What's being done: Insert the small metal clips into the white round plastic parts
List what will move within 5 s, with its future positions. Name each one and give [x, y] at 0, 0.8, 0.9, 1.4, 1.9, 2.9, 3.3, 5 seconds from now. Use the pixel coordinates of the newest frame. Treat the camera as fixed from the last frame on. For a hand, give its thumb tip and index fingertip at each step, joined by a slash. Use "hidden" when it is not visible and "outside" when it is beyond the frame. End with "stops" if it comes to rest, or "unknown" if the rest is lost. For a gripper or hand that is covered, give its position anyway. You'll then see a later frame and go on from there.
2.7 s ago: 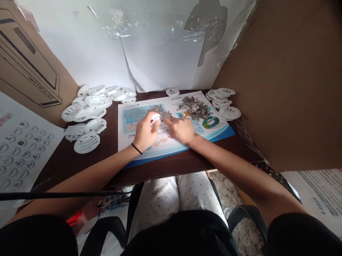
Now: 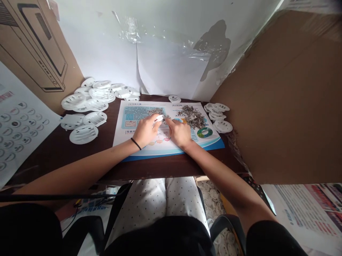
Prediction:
white round plastic part: [159, 119] [162, 119] [162, 118] [160, 114] [158, 113] [230, 105] [227, 123] [227, 123]
thin metal rod tool: [165, 119] [163, 122] [163, 123] [162, 124] [164, 131] stops
left hand: [159, 122]/[161, 118] [161, 123]/[162, 118] [161, 123]/[162, 118] [157, 117]/[161, 110] [160, 115]/[159, 112] [158, 122]/[164, 120] [158, 123]/[163, 124] [155, 122]/[167, 116]
right hand: [170, 125]/[165, 122] [169, 123]/[166, 122] [169, 122]/[166, 122] [165, 126]/[162, 125] [167, 121]/[165, 126] [223, 104]/[219, 103] [223, 109]/[221, 108] [125, 96]/[127, 93]

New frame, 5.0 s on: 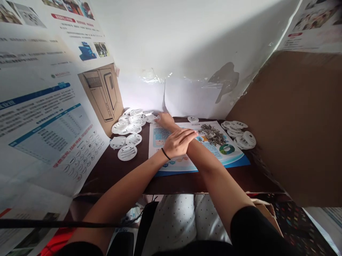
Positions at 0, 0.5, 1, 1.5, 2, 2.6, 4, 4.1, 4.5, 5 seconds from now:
white round plastic part: [157, 118] [180, 122] [189, 129] [182, 135] [177, 133] [177, 133] [179, 137] stops
left hand: [187, 140]/[199, 135] [173, 125]/[174, 120] [182, 129]/[186, 129] [180, 129]/[190, 131] [174, 124]/[183, 127] [173, 124]/[182, 128] [176, 127]/[185, 132] stops
right hand: [155, 119]/[156, 117] [183, 119]/[179, 120] [192, 126]/[190, 126] [190, 129]/[186, 124] [213, 125]/[210, 125] [190, 135]/[188, 136] [189, 133]/[190, 132] [189, 134]/[189, 132] [189, 131]/[190, 131] [189, 130]/[189, 131]

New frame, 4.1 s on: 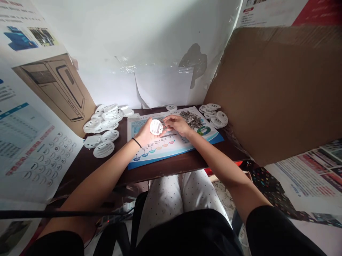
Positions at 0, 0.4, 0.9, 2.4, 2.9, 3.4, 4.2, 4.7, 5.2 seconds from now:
white round plastic part: [156, 127] [156, 126] [155, 127] [154, 121] [158, 122] [155, 120] stops
left hand: [151, 117]/[161, 121] [151, 117]/[161, 121] [152, 119]/[160, 121] [160, 127]/[153, 106] [164, 130]/[160, 118] [162, 125]/[157, 117] [164, 127]/[161, 120] [161, 125]/[156, 119] [160, 124]/[160, 118]
right hand: [163, 122]/[164, 121] [163, 119]/[165, 119] [162, 118]/[163, 120] [165, 113]/[168, 118] [163, 116]/[166, 119] [164, 118]/[165, 121] [166, 119]/[165, 122] [167, 116]/[166, 117] [165, 113]/[169, 118]

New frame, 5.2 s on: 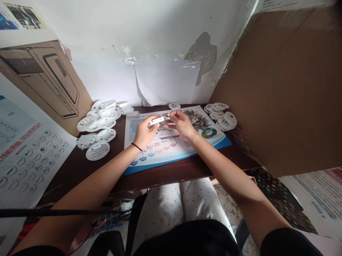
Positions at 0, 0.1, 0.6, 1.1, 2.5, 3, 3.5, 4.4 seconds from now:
white round plastic part: [157, 121] [159, 122] [159, 126] [158, 130] stops
small metal clip: [167, 115] [168, 116] [164, 119] [166, 122] hidden hidden hidden hidden
left hand: [161, 125]/[161, 119] [160, 128]/[164, 119] [153, 112]/[166, 124] [154, 118]/[165, 124] [158, 122]/[164, 127] stops
right hand: [168, 113]/[171, 118] [168, 113]/[171, 118] [165, 120]/[165, 121] [167, 119]/[166, 122] [163, 124]/[163, 127] [163, 126]/[161, 128] [162, 126]/[159, 127] [161, 126]/[157, 127]

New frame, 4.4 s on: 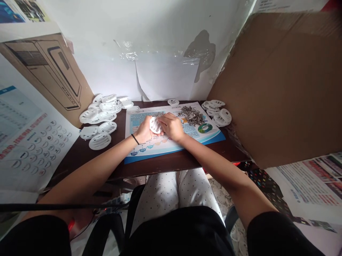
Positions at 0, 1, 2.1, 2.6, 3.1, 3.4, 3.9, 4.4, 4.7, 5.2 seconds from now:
white round plastic part: [156, 125] [152, 122] [155, 119] [150, 120] [159, 123] [160, 124] [159, 125] stops
thin metal rod tool: [166, 131] [166, 131] [166, 131] [161, 127] [176, 115] [175, 112] [169, 121] [171, 117] [166, 119] [166, 123]
right hand: [160, 120]/[156, 121] [160, 122]/[155, 121] [163, 116]/[159, 116] [166, 126]/[164, 127] [175, 112]/[173, 110] [174, 109]/[174, 117] [168, 121]/[171, 122] [175, 119]/[172, 121] [176, 123]/[167, 122] [170, 125]/[166, 124]

